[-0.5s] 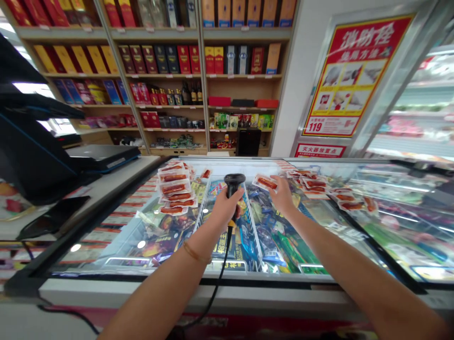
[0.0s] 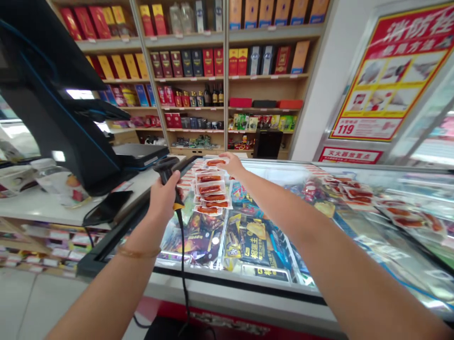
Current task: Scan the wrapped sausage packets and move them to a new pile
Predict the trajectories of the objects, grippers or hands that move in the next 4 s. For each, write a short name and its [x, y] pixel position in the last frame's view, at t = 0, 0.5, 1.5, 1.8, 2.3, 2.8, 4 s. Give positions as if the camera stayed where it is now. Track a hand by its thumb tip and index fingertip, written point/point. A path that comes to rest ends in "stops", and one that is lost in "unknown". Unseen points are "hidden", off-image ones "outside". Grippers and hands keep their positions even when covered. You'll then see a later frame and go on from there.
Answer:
black handheld barcode scanner: [167, 174] [197, 175] [283, 202] [284, 204] [290, 202] [293, 204] [196, 177]
wrapped sausage packet: hidden hidden hidden [318, 203] [319, 199] [325, 192] [244, 162]
left hand: [182, 172]/[177, 178] [212, 176]/[205, 180] [300, 210]/[287, 210] [301, 214]/[289, 213] [305, 213]/[293, 212] [309, 216]/[295, 217] [210, 175]/[204, 184]
right hand: [218, 166]/[219, 159] [241, 178]/[240, 173] [326, 199]/[325, 197] [313, 198]/[305, 197] [317, 204]/[316, 193] [321, 196]/[323, 185] [244, 167]/[244, 156]

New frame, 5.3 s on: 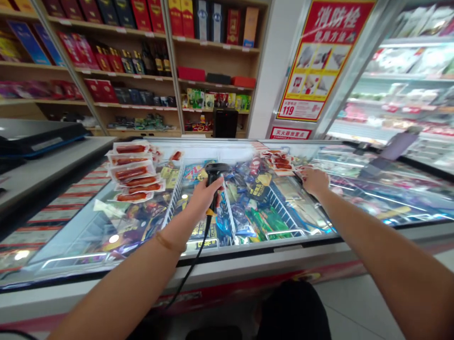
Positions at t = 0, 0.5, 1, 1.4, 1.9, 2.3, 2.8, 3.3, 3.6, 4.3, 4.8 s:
black handheld barcode scanner: [214, 176] [209, 176] [212, 178] [212, 178] [209, 177] [211, 177] [218, 178] [218, 178] [203, 176] [24, 177] [112, 167]
wrapped sausage packet: hidden hidden hidden hidden [235, 176] [235, 178] [242, 166] [242, 167] [240, 167] [133, 156] hidden
left hand: [227, 177]/[220, 185] [222, 178]/[215, 186] [224, 181]/[218, 187] [223, 181]/[218, 187] [220, 180]/[214, 187] [223, 181]/[216, 187] [227, 188]/[221, 191] [228, 188]/[221, 192] [215, 176]/[208, 185] [51, 171]/[54, 183] [130, 165]/[129, 176]

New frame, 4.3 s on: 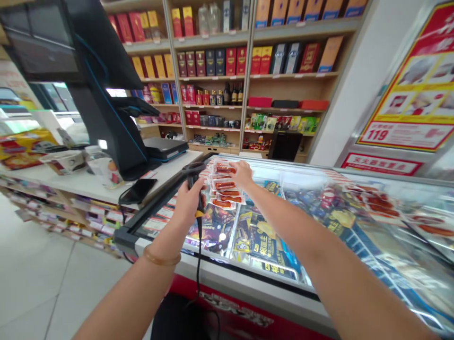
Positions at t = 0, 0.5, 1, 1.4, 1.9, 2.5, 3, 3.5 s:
black handheld barcode scanner: [194, 178] [232, 179] [310, 200] [310, 209] [312, 210] [314, 210] stops
wrapped sausage packet: hidden hidden hidden hidden [371, 205] [357, 211] [344, 205] [343, 204]
left hand: [207, 177]/[200, 183] [246, 180]/[237, 187] [327, 206]/[313, 211] [327, 216]/[313, 219] [327, 218]/[314, 221] [328, 220]/[315, 223] [332, 221]/[316, 223] [331, 223]/[317, 225]
right hand: [231, 173]/[228, 164] [249, 175]/[248, 169] [360, 210]/[367, 201] [361, 209]/[369, 208] [362, 207]/[361, 207] [348, 215]/[356, 212] [337, 209]/[337, 201] [337, 209]/[336, 201]

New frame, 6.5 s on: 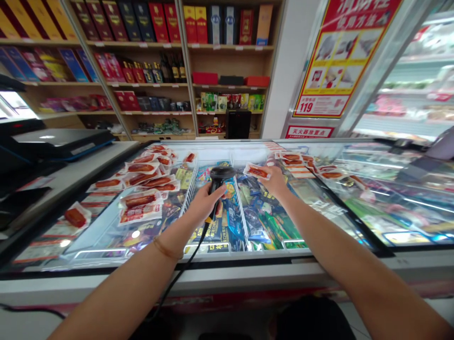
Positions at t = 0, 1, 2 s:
black handheld barcode scanner: [219, 179] [222, 180] [66, 167]
wrapped sausage packet: [258, 172] [249, 170] [150, 158]
left hand: [229, 186]/[222, 192] [232, 191]/[226, 193] [81, 158]/[87, 170]
right hand: [258, 179]/[255, 170] [250, 179]/[250, 167] [152, 163]/[150, 159]

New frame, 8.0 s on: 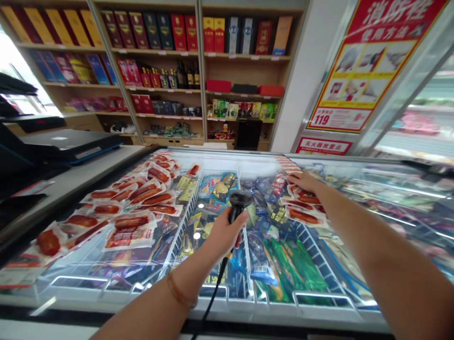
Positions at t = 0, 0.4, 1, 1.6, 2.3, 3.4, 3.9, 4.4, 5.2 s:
black handheld barcode scanner: [238, 207] [236, 205] [205, 193] [202, 196] [209, 199] [103, 184] [137, 189] [219, 199] [220, 205]
wrapped sausage packet: [304, 216] [304, 216] [259, 225] [228, 195] [236, 183] [164, 176] hidden hidden hidden
wrapped sausage packet: hidden hidden [313, 228] [313, 228] [313, 228] [313, 228] [313, 228] [293, 222] [262, 214]
left hand: [250, 212]/[242, 218] [248, 209]/[240, 216] [221, 196]/[213, 203] [214, 200]/[208, 207] [219, 208]/[211, 213] [121, 179]/[117, 190] [151, 186]/[150, 194] [233, 202]/[226, 207] [233, 208]/[225, 214]

